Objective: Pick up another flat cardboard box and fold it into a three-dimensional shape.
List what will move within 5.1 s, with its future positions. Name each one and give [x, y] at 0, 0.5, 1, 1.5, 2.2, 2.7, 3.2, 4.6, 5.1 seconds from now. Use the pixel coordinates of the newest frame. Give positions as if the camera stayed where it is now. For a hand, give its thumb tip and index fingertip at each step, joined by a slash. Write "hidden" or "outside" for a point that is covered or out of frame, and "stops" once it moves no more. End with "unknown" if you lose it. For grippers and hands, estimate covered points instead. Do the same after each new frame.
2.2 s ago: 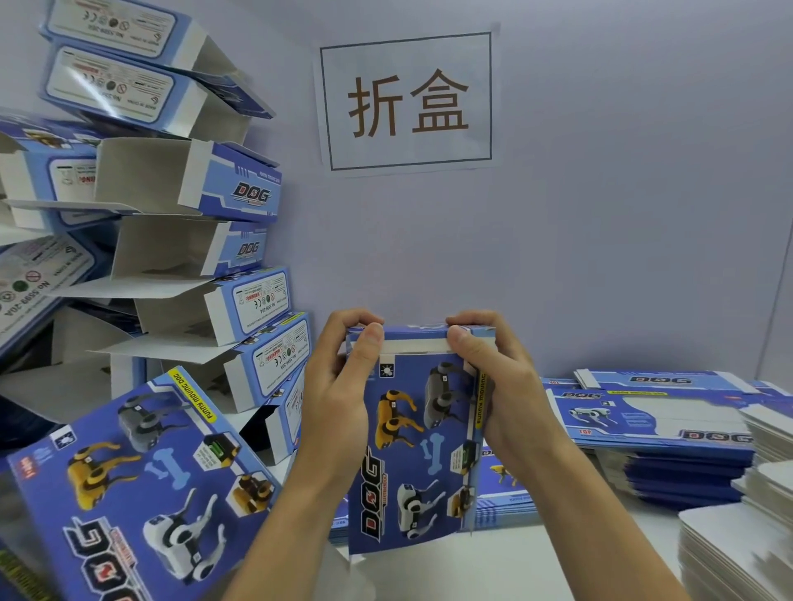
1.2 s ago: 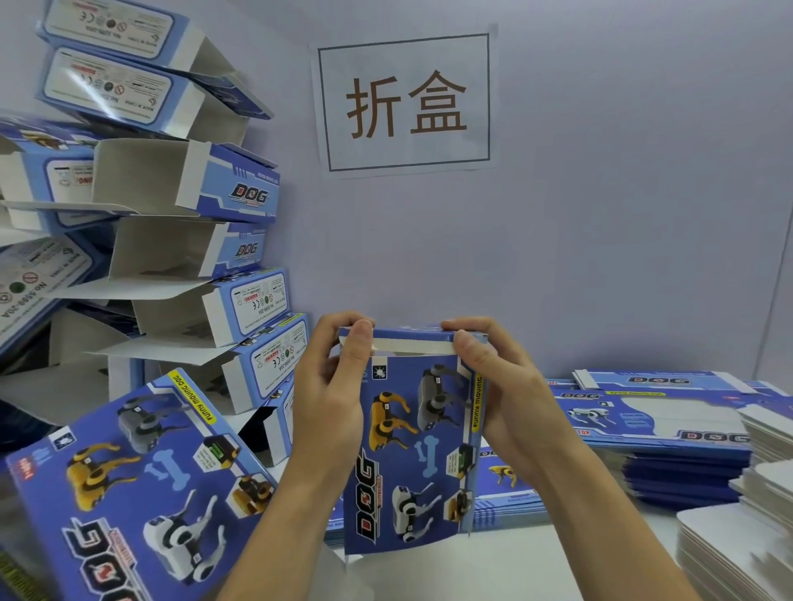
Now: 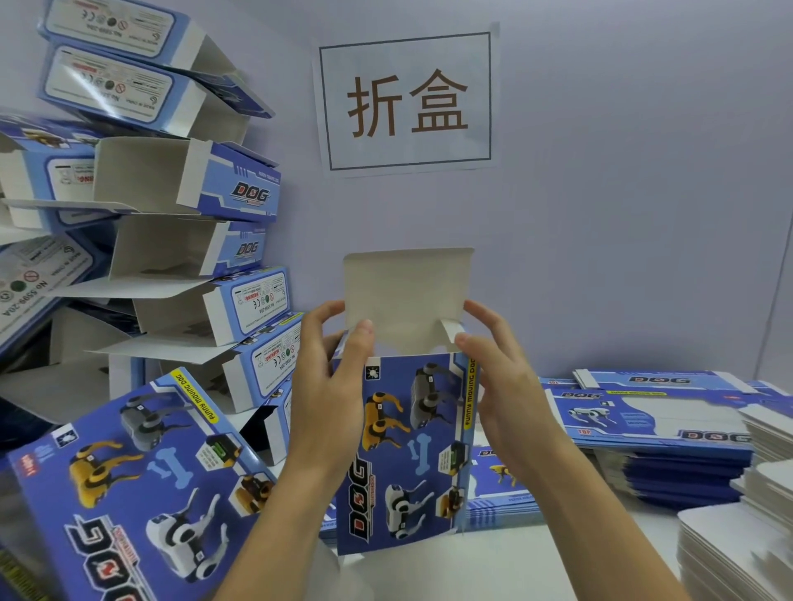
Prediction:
left hand: [365, 319]/[354, 293] [377, 315]/[387, 320] [343, 325]/[378, 334] [353, 323]/[330, 276] [366, 327]/[376, 314] [364, 333]/[383, 325] [396, 332]/[405, 330] [384, 328]/[402, 331] [402, 331]/[394, 331]
right hand: [454, 342]/[451, 298] [461, 349]/[467, 303] [462, 310]/[435, 304] [465, 340]/[461, 285] [452, 326]/[433, 311] [451, 354]/[442, 342] [467, 355]/[455, 343] [436, 329]/[440, 299] [432, 335]/[435, 319]

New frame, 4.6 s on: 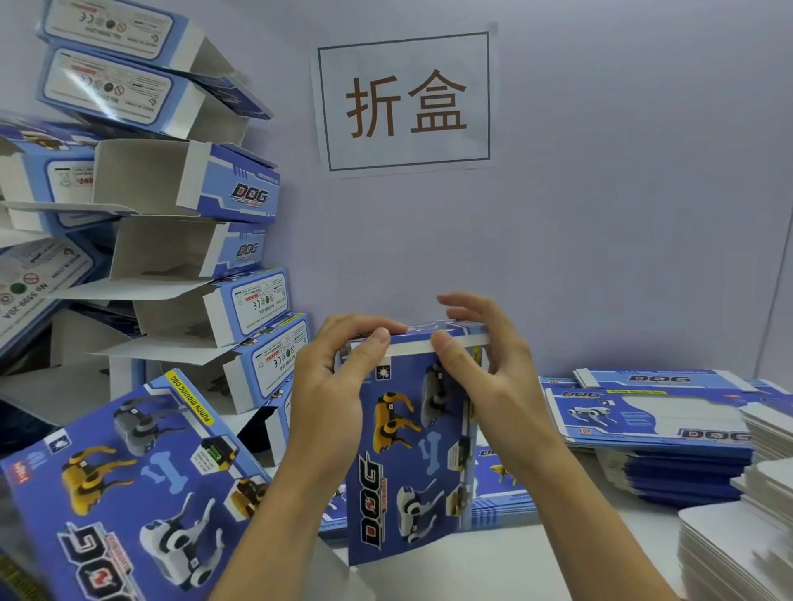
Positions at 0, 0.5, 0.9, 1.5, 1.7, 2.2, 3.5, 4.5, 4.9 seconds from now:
blue robot dog cardboard box: [413, 441] [414, 443] [406, 444] [400, 446] [401, 444] [407, 445] [397, 450] [408, 447] [408, 444]
left hand: [384, 328]/[402, 331] [402, 331]/[394, 332] [379, 330]/[379, 336] [368, 332]/[366, 347] [372, 341]/[373, 348] [389, 345]/[405, 340] [393, 349]/[368, 310] [416, 373]/[416, 348] [367, 328]/[411, 342]
right hand: [436, 330]/[440, 299] [431, 336]/[434, 319] [448, 345]/[438, 331] [437, 358]/[442, 351] [442, 365]/[445, 356] [458, 374]/[459, 363] [450, 339]/[436, 335] [450, 354]/[446, 343] [442, 356]/[448, 337]

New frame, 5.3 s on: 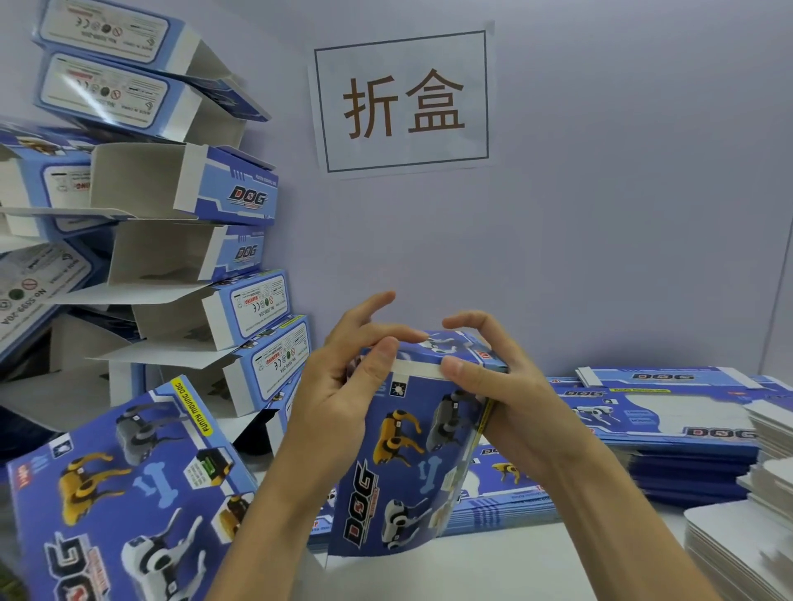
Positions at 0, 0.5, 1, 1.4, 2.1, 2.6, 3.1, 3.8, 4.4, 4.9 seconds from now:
blue robot dog cardboard box: [409, 446] [406, 451] [332, 292] [465, 387] [424, 464] [417, 488] [423, 513] [416, 503] [423, 484] [480, 310]
left hand: [389, 333]/[423, 334] [426, 395]/[434, 363] [235, 299]/[223, 290] [382, 319]/[339, 275] [382, 341]/[387, 346] [377, 346]/[393, 333] [346, 372]/[382, 410] [371, 399]/[365, 403] [401, 394]/[370, 369] [459, 216]/[423, 267]
right hand: [439, 363]/[440, 326] [431, 363]/[448, 327] [368, 422]/[364, 439] [476, 354]/[472, 320] [452, 338]/[449, 336] [447, 335]/[438, 357] [450, 372]/[412, 403] [436, 413]/[426, 400] [452, 381]/[453, 374] [605, 363]/[523, 337]

